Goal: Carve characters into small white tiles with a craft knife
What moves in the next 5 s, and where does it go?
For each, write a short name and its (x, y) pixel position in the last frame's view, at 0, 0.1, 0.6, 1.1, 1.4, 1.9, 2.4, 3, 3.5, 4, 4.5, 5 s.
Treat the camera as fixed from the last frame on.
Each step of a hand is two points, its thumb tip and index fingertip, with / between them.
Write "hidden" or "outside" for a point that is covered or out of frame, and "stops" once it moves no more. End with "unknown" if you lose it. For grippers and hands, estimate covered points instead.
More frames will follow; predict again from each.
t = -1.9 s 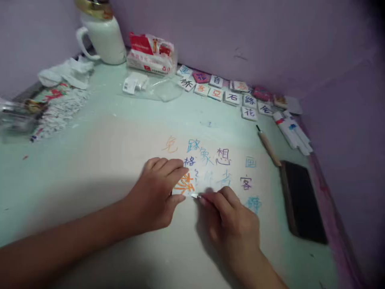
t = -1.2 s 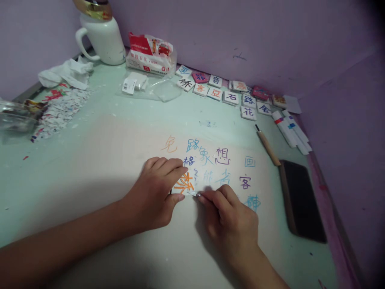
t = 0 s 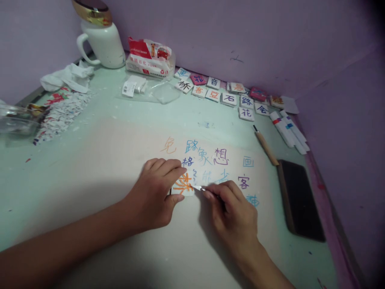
white tile with orange character: (182, 184) (182, 183) (183, 184) (183, 183) (183, 184) (184, 188) (184, 188) (184, 187) (183, 189) (182, 191) stops
silver craft knife: (217, 197) (216, 200) (217, 203) (227, 224) (238, 217) (221, 207) (220, 206) (207, 202) (206, 205) (204, 204) stops
left hand: (180, 192)/(187, 175) (179, 192)/(187, 174) (179, 190)/(186, 173) (180, 191)/(185, 174) (180, 192)/(184, 174) (183, 197)/(187, 176) (182, 196)/(187, 176) (182, 197)/(187, 177) (183, 199)/(185, 176) (185, 204)/(181, 183) (192, 208)/(181, 181) (191, 207)/(181, 180)
right hand: (208, 193)/(203, 192) (209, 193)/(203, 192) (210, 199)/(203, 197) (217, 223)/(212, 226) (227, 213)/(228, 221) (214, 200)/(209, 201) (213, 198)/(207, 197) (210, 199)/(206, 202) (209, 202)/(204, 207) (208, 203)/(204, 209) (210, 205)/(204, 212) (209, 207)/(204, 213)

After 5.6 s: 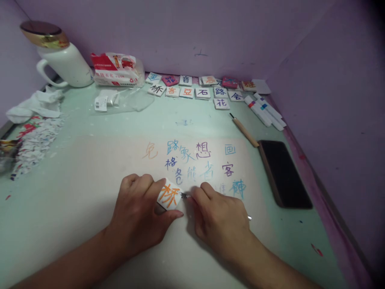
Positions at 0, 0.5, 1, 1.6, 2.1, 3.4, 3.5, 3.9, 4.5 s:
silver craft knife: (190, 197) (191, 196) (197, 198) (205, 187) (244, 212) (226, 224) (226, 225) (230, 224) (238, 226)
left hand: (183, 209)/(167, 185) (180, 206)/(169, 183) (175, 203)/(171, 180) (164, 198)/(175, 176) (165, 198)/(174, 179) stops
right hand: (196, 199)/(195, 205) (198, 198)/(196, 200) (197, 197)/(199, 199) (212, 190)/(201, 192) (203, 213)/(196, 210) (197, 207)/(189, 207) (196, 208)/(188, 205) (198, 211)/(190, 213) (199, 211)/(192, 215)

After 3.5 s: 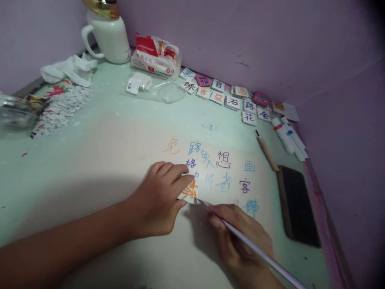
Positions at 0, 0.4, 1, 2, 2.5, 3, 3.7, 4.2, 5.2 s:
silver craft knife: (251, 245) (259, 246) (270, 251) (240, 250) (241, 248) (238, 251) (245, 251) (242, 252) (250, 250)
right hand: (215, 217)/(208, 212) (220, 221)/(213, 221) (221, 222)/(213, 224) (214, 225)/(212, 223) (212, 221)/(209, 221) (213, 221)/(208, 226) (219, 225)/(214, 232) (215, 223)/(210, 227) (217, 222)/(215, 231)

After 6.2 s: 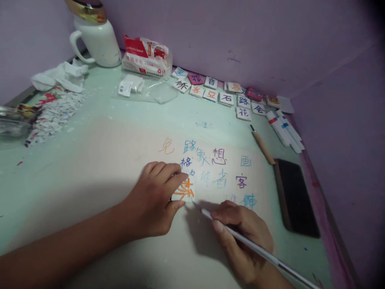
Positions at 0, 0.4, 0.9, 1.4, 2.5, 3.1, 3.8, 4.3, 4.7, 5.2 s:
white tile with orange character: (184, 189) (183, 189) (183, 192) (182, 194) stops
silver craft knife: (256, 246) (239, 220) (225, 219) (218, 218) (215, 217) (217, 216) (222, 217) (214, 224) (203, 215) (197, 204)
left hand: (180, 197)/(188, 180) (179, 195)/(188, 180) (182, 201)/(186, 178) stops
right hand: (215, 222)/(212, 226) (239, 206)/(224, 191) (217, 215)/(206, 212) (213, 213)/(205, 206) (215, 212)/(205, 206) (215, 211)/(206, 205) (213, 209)/(204, 207) (210, 212)/(199, 203) (209, 209)/(194, 198) (207, 207)/(195, 199)

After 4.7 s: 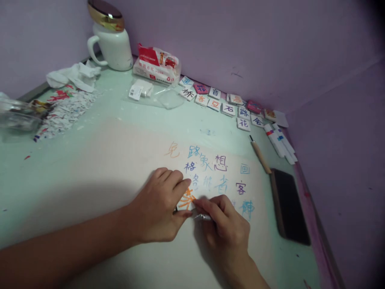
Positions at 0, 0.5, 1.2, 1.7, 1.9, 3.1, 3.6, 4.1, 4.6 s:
white tile with orange character: (186, 200) (187, 199) (186, 193) (186, 192) (186, 193) (186, 214) (174, 245) (174, 250) (175, 250)
silver craft knife: (206, 218) (200, 207) (239, 219) (246, 233) (238, 227) (281, 241) outside outside outside
left hand: (189, 205)/(192, 187) (189, 205)/(192, 187) (181, 201)/(193, 184) (174, 200)/(196, 182) (174, 201)/(197, 182) (182, 233)/(191, 203) (174, 258)/(184, 233) (173, 262)/(185, 237) (174, 263)/(186, 238)
right hand: (212, 213)/(197, 201) (209, 211)/(198, 202) (245, 219)/(241, 221) (244, 236)/(230, 231) (236, 222)/(218, 214) (250, 216)/(237, 214) (211, 277)/(202, 268) outside/(204, 280) (210, 284)/(202, 279)

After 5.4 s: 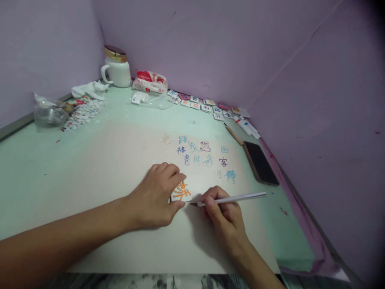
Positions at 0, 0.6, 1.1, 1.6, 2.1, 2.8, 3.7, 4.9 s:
white tile with orange character: (181, 191) (181, 191) (181, 191) (182, 190) (182, 192) (181, 191) (179, 202) (177, 185)
silver craft knife: (227, 200) (233, 200) (233, 201) (234, 205) (233, 216) (225, 195) (217, 192) (208, 191)
left hand: (182, 201)/(187, 183) (180, 200)/(186, 181) (181, 200)/(187, 181) (182, 203)/(185, 179) (182, 207)/(188, 180) (176, 207)/(184, 180) (179, 213)/(185, 187) (179, 192)/(184, 179)
right hand: (205, 196)/(201, 208) (209, 194)/(206, 206) (208, 197)/(205, 208) (207, 197)/(202, 202) (202, 202)/(196, 198) (210, 186)/(199, 174) (215, 191)/(207, 187) (199, 186)/(199, 189)

